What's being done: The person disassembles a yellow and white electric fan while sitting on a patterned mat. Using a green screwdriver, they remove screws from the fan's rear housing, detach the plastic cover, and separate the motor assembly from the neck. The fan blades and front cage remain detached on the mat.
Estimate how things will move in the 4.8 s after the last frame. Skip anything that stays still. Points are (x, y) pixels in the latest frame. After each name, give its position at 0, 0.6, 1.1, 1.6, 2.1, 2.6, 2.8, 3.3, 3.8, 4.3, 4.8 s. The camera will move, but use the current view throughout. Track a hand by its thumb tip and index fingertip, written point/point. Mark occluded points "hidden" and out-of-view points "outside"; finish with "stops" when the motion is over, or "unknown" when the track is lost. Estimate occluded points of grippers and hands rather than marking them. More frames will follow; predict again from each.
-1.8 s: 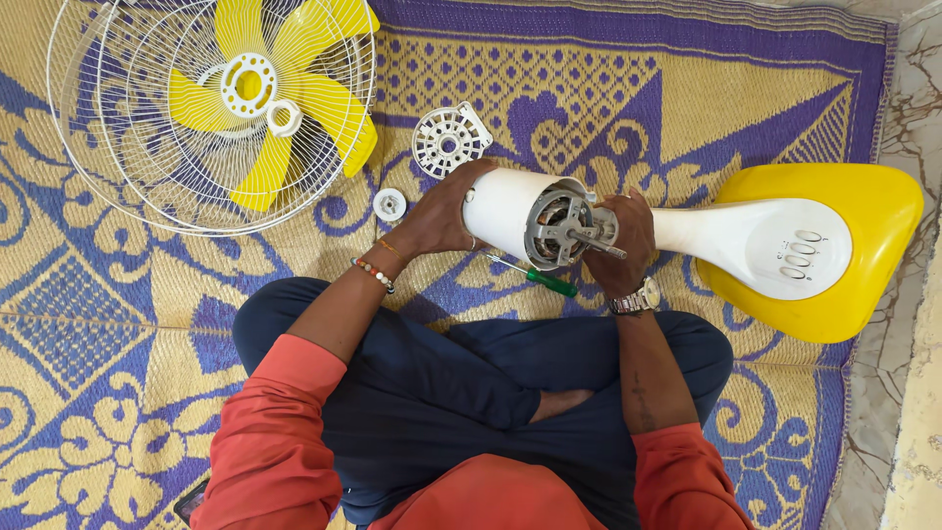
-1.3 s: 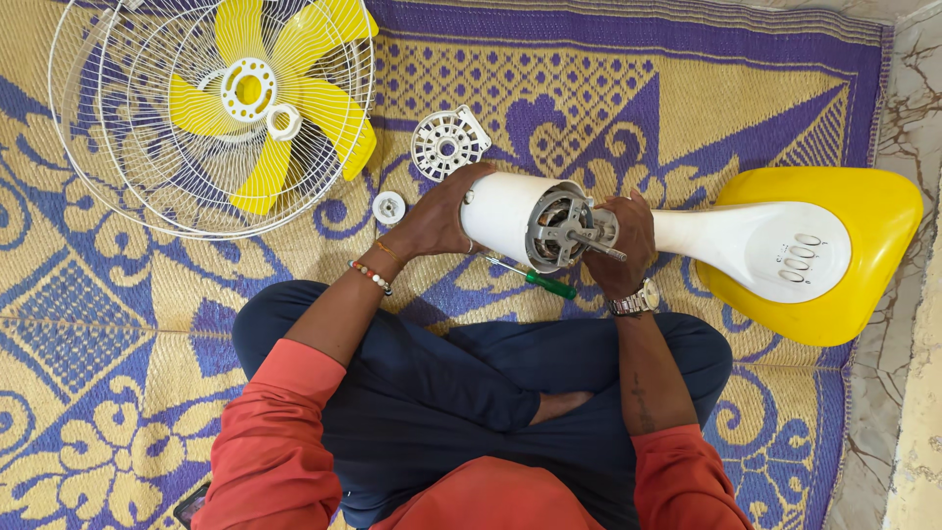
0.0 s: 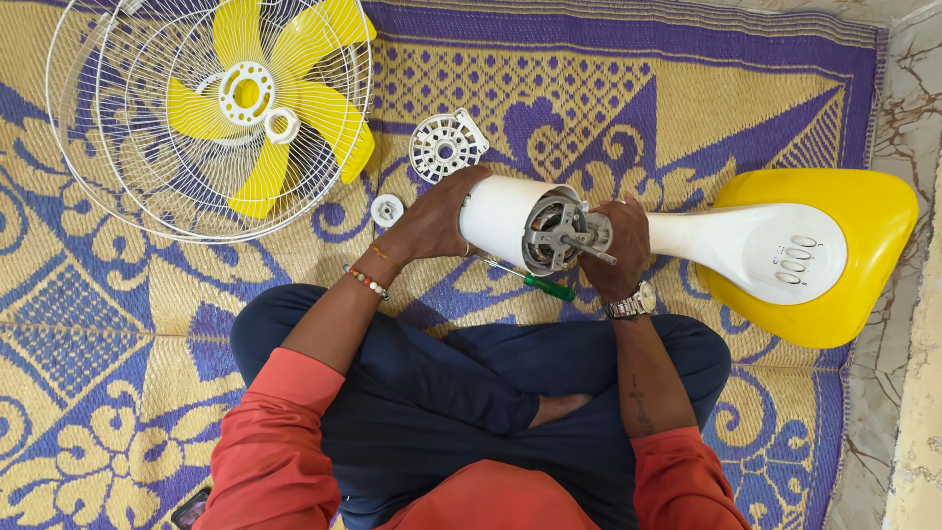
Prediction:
white plastic motor cover: (506, 219) (509, 231) (495, 223) (486, 193) (457, 153) (442, 105) (428, 103) (403, 93) (404, 49) (454, 60) (454, 60)
yellow and white fan body with motor: (740, 247) (733, 239) (734, 241) (747, 250) (749, 250) (724, 239) (703, 231) (695, 231) stops
white perforated round plate: (446, 149) (446, 149) (446, 149) (446, 149) (446, 149) (446, 149) (446, 149) (446, 149) (446, 149) (443, 139) (408, 110)
left hand: (490, 255)/(489, 172) (521, 275)/(528, 186) (504, 259)/(518, 184) (466, 232)/(474, 150) (455, 189)/(433, 109) (418, 158)/(419, 140) (415, 165)/(421, 138) (421, 153)/(422, 132) (437, 136)/(417, 85) (461, 181)/(450, 121) (413, 145)/(403, 110)
right hand: (566, 224)/(601, 209) (558, 224)/(583, 212) (558, 231)/(592, 213) (589, 223)/(615, 217) (587, 236)/(620, 220) (546, 237)/(576, 219) (543, 225)/(558, 214) stops

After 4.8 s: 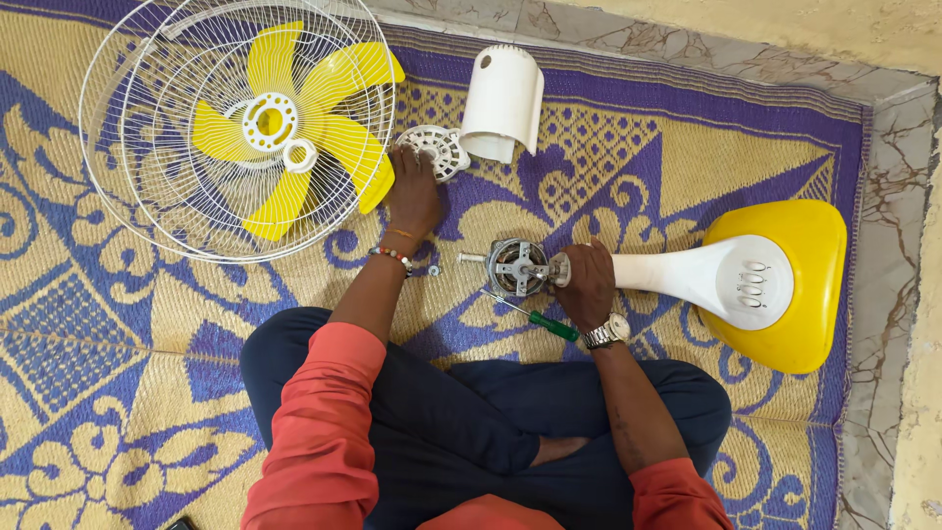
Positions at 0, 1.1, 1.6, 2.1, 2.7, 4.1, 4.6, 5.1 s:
white perforated round plate: (431, 153) (429, 174) stops
green-handled screwdriver: (540, 319) (540, 319) (540, 319) (540, 319) (540, 319) (536, 324) (560, 314) (555, 301)
left hand: (428, 184)/(422, 152) (481, 207)/(492, 194) (478, 288)/(502, 229) (493, 291)/(503, 234) (504, 283)/(508, 227) (506, 290)/(507, 231) (503, 295)/(518, 228) (508, 298)/(515, 229)
right hand: (554, 261)/(564, 252) (561, 260)/(568, 245) (562, 274)/(570, 242) (563, 274)/(573, 241) (560, 265)/(572, 243) (555, 344)/(568, 325) (579, 325)/(577, 309) (553, 301)/(559, 276)

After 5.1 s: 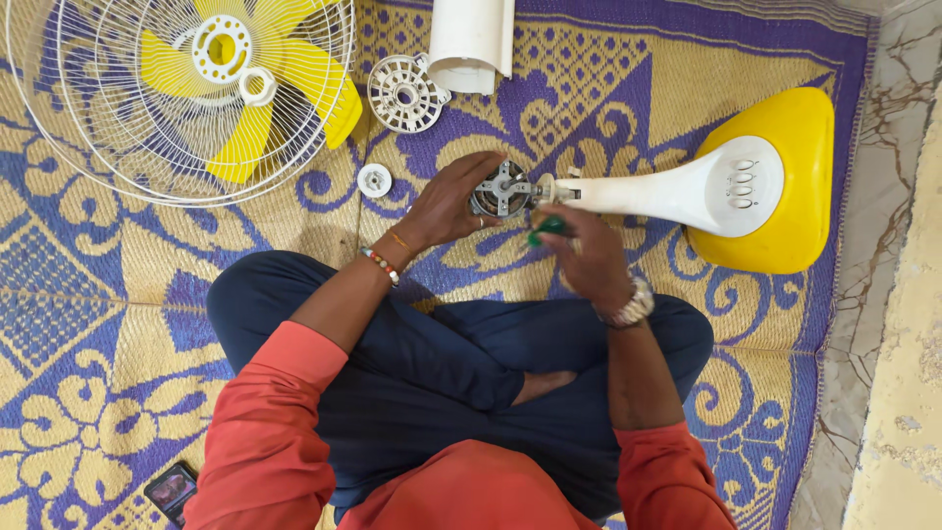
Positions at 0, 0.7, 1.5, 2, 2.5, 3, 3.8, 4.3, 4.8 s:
green-handled screwdriver: (545, 230) (571, 187) (567, 191) (563, 190) (548, 190) stops
left hand: (497, 230)/(503, 155) (509, 221)/(493, 184) (508, 224)/(507, 203) stops
right hand: (543, 230)/(550, 203) (595, 188)/(616, 147) (589, 197)/(607, 155) (585, 196)/(603, 161) (546, 187)/(580, 167) (555, 187)/(585, 169) (563, 194)/(591, 166) (570, 195)/(594, 170) (572, 195)/(590, 173)

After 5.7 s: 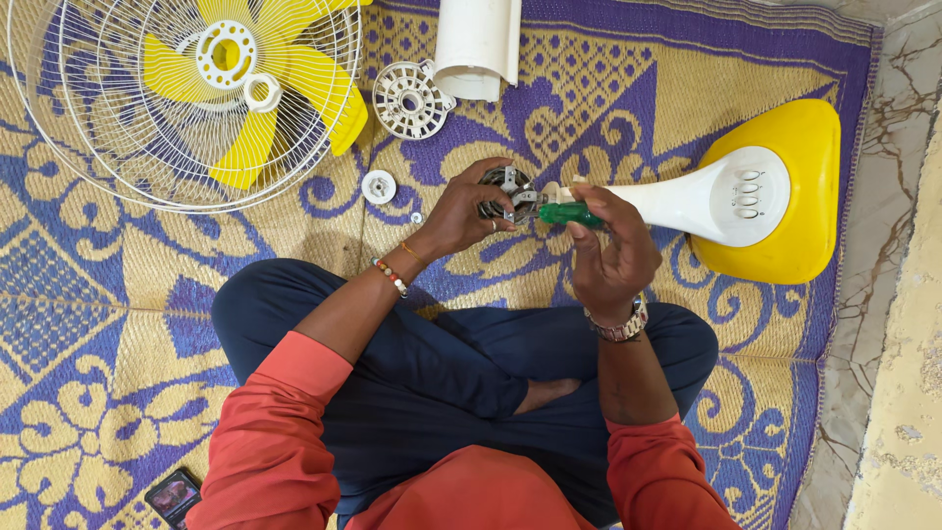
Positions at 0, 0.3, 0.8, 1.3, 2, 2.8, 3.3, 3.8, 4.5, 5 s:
green-handled screwdriver: (556, 213) (558, 218) (556, 217) (559, 216) (554, 217) (599, 210) (579, 215) (569, 221) (565, 223) (560, 225)
right hand: (570, 219)/(593, 202) (568, 228)/(599, 212) (575, 222)/(598, 206) (578, 220)/(590, 206) (584, 220)/(590, 212) (632, 206)/(647, 193) (602, 215)/(632, 198) (588, 231)/(623, 214) (594, 227)/(612, 219) (591, 230)/(603, 226)

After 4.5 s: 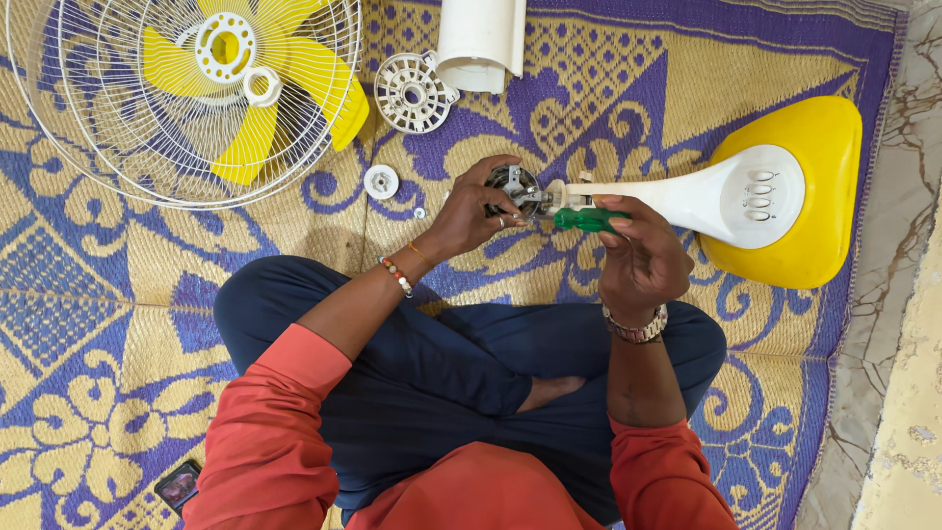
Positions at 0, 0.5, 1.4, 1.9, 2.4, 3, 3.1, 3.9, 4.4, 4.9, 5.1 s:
right hand: (603, 225)/(622, 216) (600, 227)/(613, 223) (583, 230)/(615, 211) (565, 236)/(619, 223) (562, 241)/(617, 233) (556, 241)/(605, 234) (556, 240)/(604, 234) (575, 229)/(586, 214) (569, 232)/(608, 220) stops

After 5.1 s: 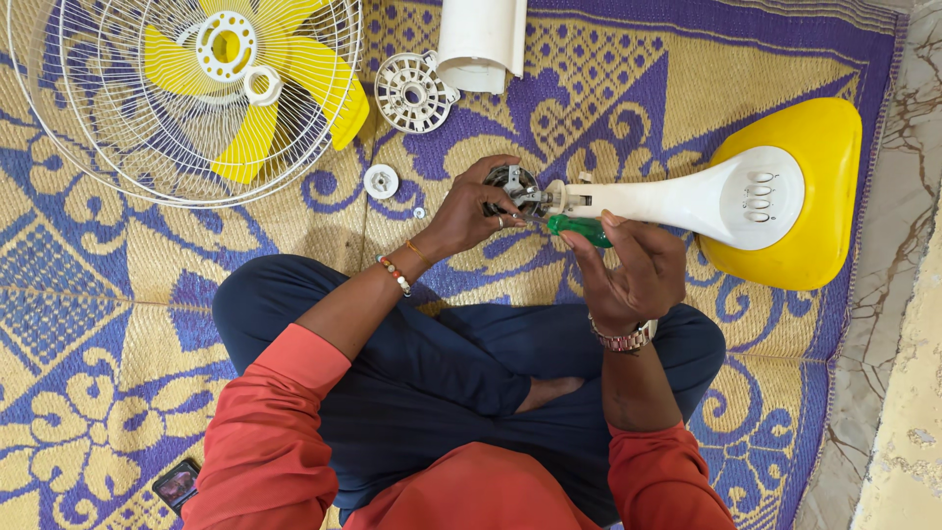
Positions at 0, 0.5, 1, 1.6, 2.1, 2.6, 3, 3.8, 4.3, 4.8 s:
right hand: (567, 230)/(608, 219) (583, 223)/(604, 206) (568, 225)/(580, 204) (570, 223)/(589, 200) (574, 227)/(609, 211) (557, 243)/(588, 218) (572, 230)/(593, 220) (585, 224)/(595, 213) (572, 237)/(590, 221) (576, 231)/(594, 218)

